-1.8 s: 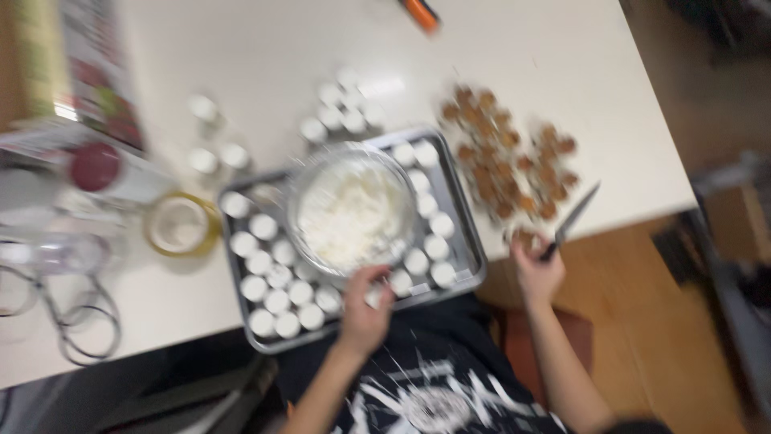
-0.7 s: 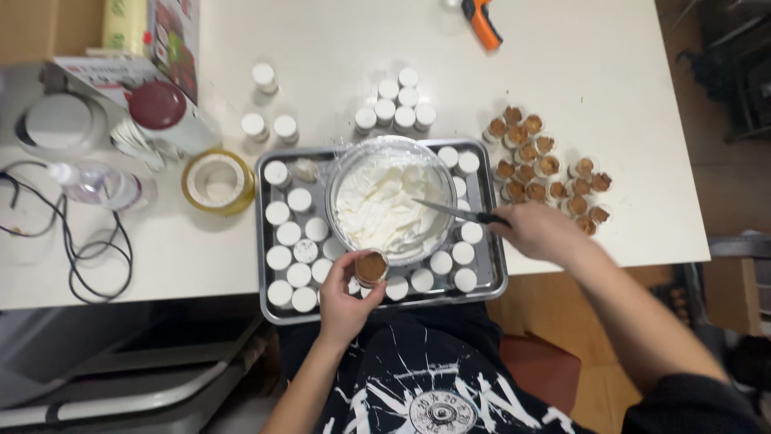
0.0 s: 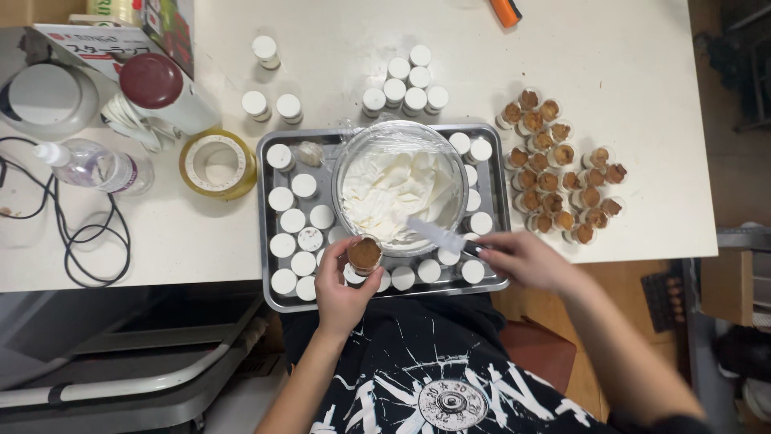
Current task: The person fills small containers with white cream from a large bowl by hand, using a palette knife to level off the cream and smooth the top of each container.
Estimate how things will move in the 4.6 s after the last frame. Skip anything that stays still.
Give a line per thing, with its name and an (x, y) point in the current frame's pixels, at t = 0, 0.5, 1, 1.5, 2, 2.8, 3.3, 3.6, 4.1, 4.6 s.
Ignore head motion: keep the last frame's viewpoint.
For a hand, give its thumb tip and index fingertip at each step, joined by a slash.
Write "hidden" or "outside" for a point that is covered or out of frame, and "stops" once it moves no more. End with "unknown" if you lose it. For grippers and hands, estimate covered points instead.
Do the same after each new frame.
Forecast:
palette knife with black handle: (448, 239) (447, 276) (427, 197) (425, 232) (444, 245) (460, 272) (472, 270) (474, 270) (473, 262) (475, 261)
small clear dessert cup: (364, 254) (371, 248) (360, 257) (354, 246) (403, 235) (396, 239) (395, 243) (397, 247) stops
left hand: (380, 270)/(357, 240) (388, 263)/(366, 232) (372, 272)/(353, 240) (366, 258)/(346, 230) (418, 249)/(401, 216) (398, 258)/(388, 217) (398, 264)/(391, 223) (404, 266)/(393, 226) stops
right hand: (481, 254)/(469, 246) (491, 313)/(478, 292) (437, 208)/(432, 202) (457, 253)/(444, 243) (458, 285)/(462, 262) (489, 305)/(488, 286) (512, 304)/(501, 282) (515, 302)/(503, 281) (513, 295)/(500, 273) (520, 294)/(505, 273)

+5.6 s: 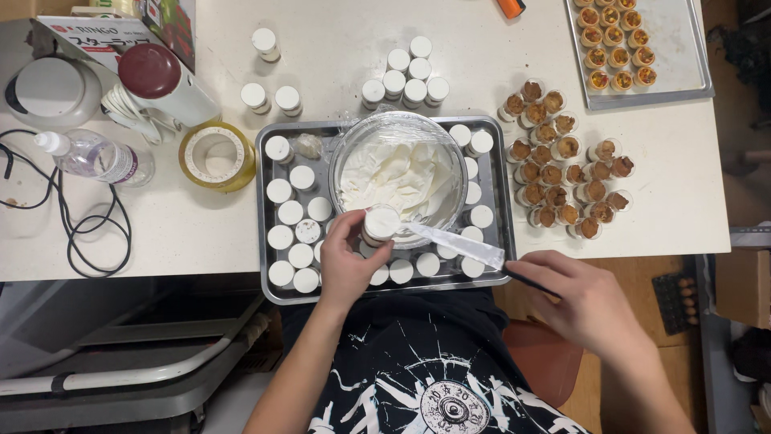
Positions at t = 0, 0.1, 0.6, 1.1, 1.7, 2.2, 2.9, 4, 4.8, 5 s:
palette knife with black handle: (482, 253) (484, 256) (548, 262) (495, 240) (448, 220) (431, 183) (456, 243) (473, 275) (461, 266) (478, 276)
small clear dessert cup: (379, 225) (386, 228) (364, 231) (373, 241) (363, 238) (363, 244) (407, 230) (401, 232) (402, 241) (380, 234)
left hand: (393, 244)/(373, 212) (393, 246)/(374, 213) (378, 247)/(356, 215) (384, 258)/(365, 226) (376, 255)/(356, 224) (376, 260)/(355, 232) (415, 250)/(405, 212) (411, 253)/(394, 211) (412, 267)/(404, 225) (391, 260)/(382, 217)
right hand: (528, 294)/(511, 265) (519, 290)/(509, 260) (563, 310)/(542, 313) (536, 287)/(523, 293) (490, 267)/(480, 273) (452, 192)/(449, 189) (489, 283)/(477, 257) (515, 307)/(497, 285) (487, 302)/(485, 281) (519, 318)/(512, 293)

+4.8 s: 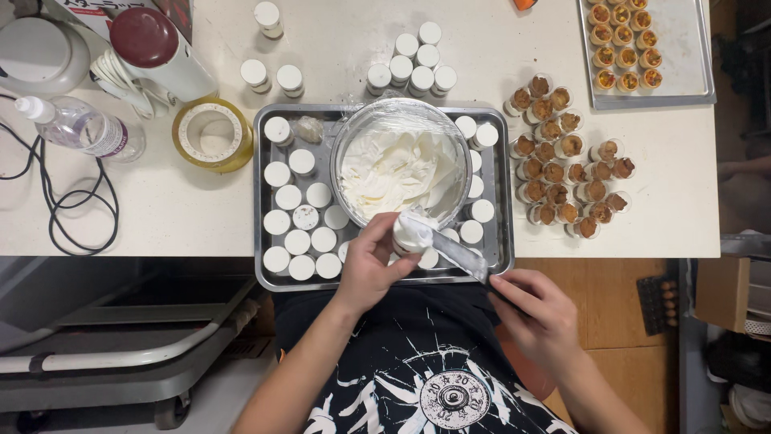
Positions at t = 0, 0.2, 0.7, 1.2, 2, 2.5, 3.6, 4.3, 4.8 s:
palette knife with black handle: (467, 262) (483, 272) (469, 250) (466, 272) (443, 260) (451, 263) (467, 278) (442, 283) (450, 272)
small clear dessert cup: (410, 234) (388, 226) (396, 248) (397, 247) (396, 240) (387, 252) (370, 250) (387, 270) (384, 272)
left hand: (419, 261)/(412, 217) (398, 253)/(390, 208) (385, 270)/(392, 226) (378, 263)/(396, 226) (375, 229)/(411, 232) (364, 229)/(399, 242) (360, 227)/(388, 255) (381, 241)/(394, 280) (388, 243)/(401, 281)
right hand: (491, 298)/(492, 277) (522, 315)/(517, 290) (498, 292)/(492, 265) (499, 310)/(489, 280) (471, 305)/(472, 281) (481, 302)/(479, 276) (495, 313)/(492, 291) (475, 317)/(469, 293) (482, 302)/(478, 280)

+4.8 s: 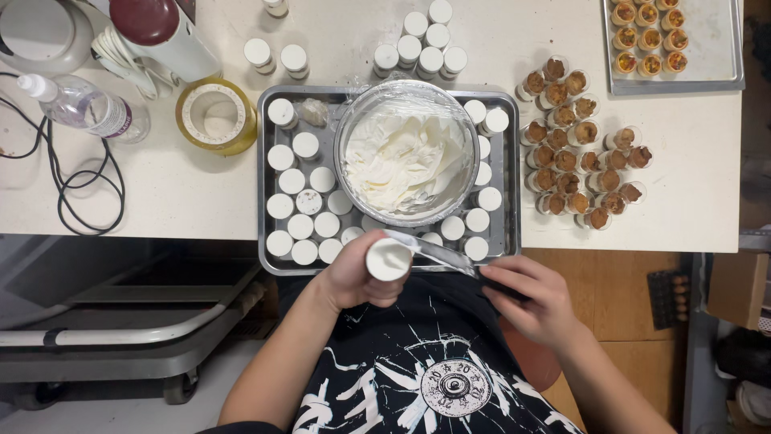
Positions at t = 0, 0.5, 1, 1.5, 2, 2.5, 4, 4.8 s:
palette knife with black handle: (455, 260) (444, 298) (454, 219) (454, 220) (468, 232) (475, 242) (502, 254) (477, 247)
small clear dessert cup: (388, 259) (388, 250) (389, 215) (409, 218) (387, 211) (412, 228) (380, 209) (400, 217)
left hand: (393, 230)/(404, 268) (385, 228)/(398, 263) (361, 210)/(392, 207) (406, 240)/(403, 205) (395, 233)/(384, 200) (416, 249)/(405, 209) (396, 229)/(368, 199) (410, 242)/(386, 207)
right hand: (488, 292)/(484, 270) (490, 322)/(475, 300) (477, 253)/(468, 233) (475, 266)/(478, 240) (489, 270)/(481, 248) (500, 289)/(495, 261) (519, 298)/(516, 273) (501, 286)/(501, 264)

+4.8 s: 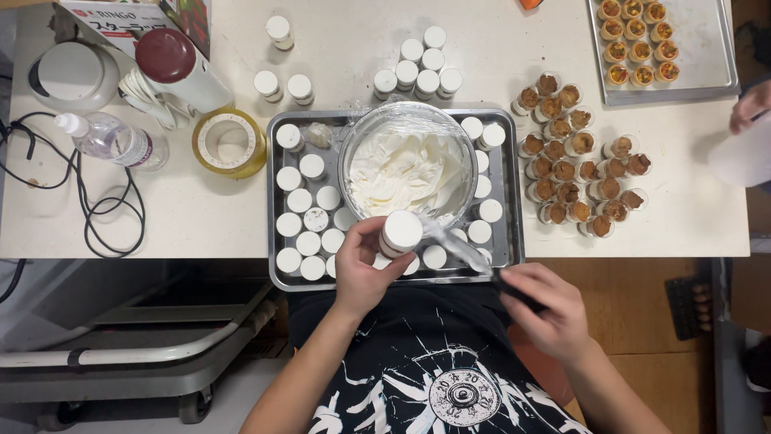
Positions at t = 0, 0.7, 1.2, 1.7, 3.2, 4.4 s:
palette knife with black handle: (476, 259) (477, 276) (466, 258) (449, 295) (536, 257) (554, 259)
small clear dessert cup: (400, 233) (381, 225) (408, 235) (403, 238) (439, 253) (495, 248)
small clear dessert cup: (553, 213) (553, 213) (553, 213) (553, 213) (553, 213) (544, 259)
left hand: (410, 257)/(387, 223) (387, 251)/(377, 208) (410, 261)/(396, 218) (403, 264)/(397, 221) (441, 273)/(439, 233) (449, 291)/(441, 246)
right hand: (502, 297)/(500, 275) (511, 309)/(493, 287) (487, 296)/(482, 266) (490, 324)/(478, 298) (476, 295)/(495, 292) (517, 256)/(540, 247)

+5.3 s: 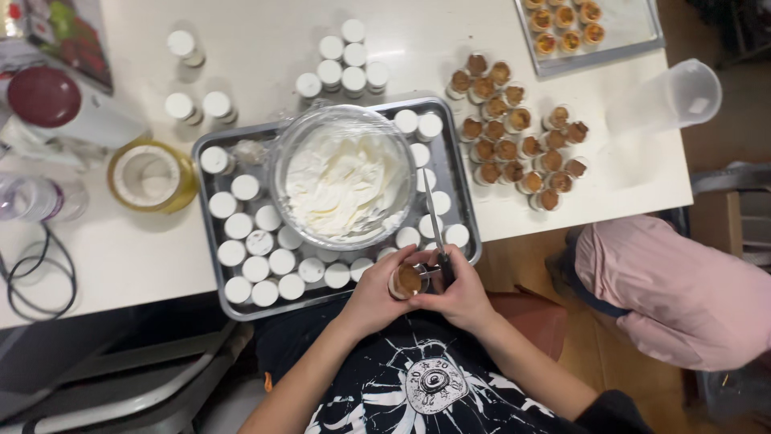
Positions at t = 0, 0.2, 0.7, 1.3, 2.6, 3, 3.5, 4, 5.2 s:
palette knife with black handle: (436, 231) (428, 212) (416, 187) (401, 234) (421, 206) (370, 187) (375, 203) (404, 227) (424, 243)
small clear dessert cup: (407, 281) (361, 285) (317, 289) (302, 270) (333, 231) (309, 237) (289, 232) (349, 227) (339, 240)
left hand: (423, 302)/(412, 245) (396, 299)/(380, 270) (362, 299)/(339, 267) (345, 283)/(320, 251) (359, 243)/(329, 216) (333, 250)/(308, 219) (315, 244)/(296, 216) (372, 245)/(354, 205) (358, 264)/(349, 213)
right hand: (413, 295)/(428, 258) (440, 253)/(440, 261) (448, 194)/(465, 191) (424, 241)/(415, 239) (452, 233)/(445, 210) (392, 193)/(388, 190) (413, 218)/(397, 210) (427, 271)/(426, 244) (484, 278)/(457, 257)

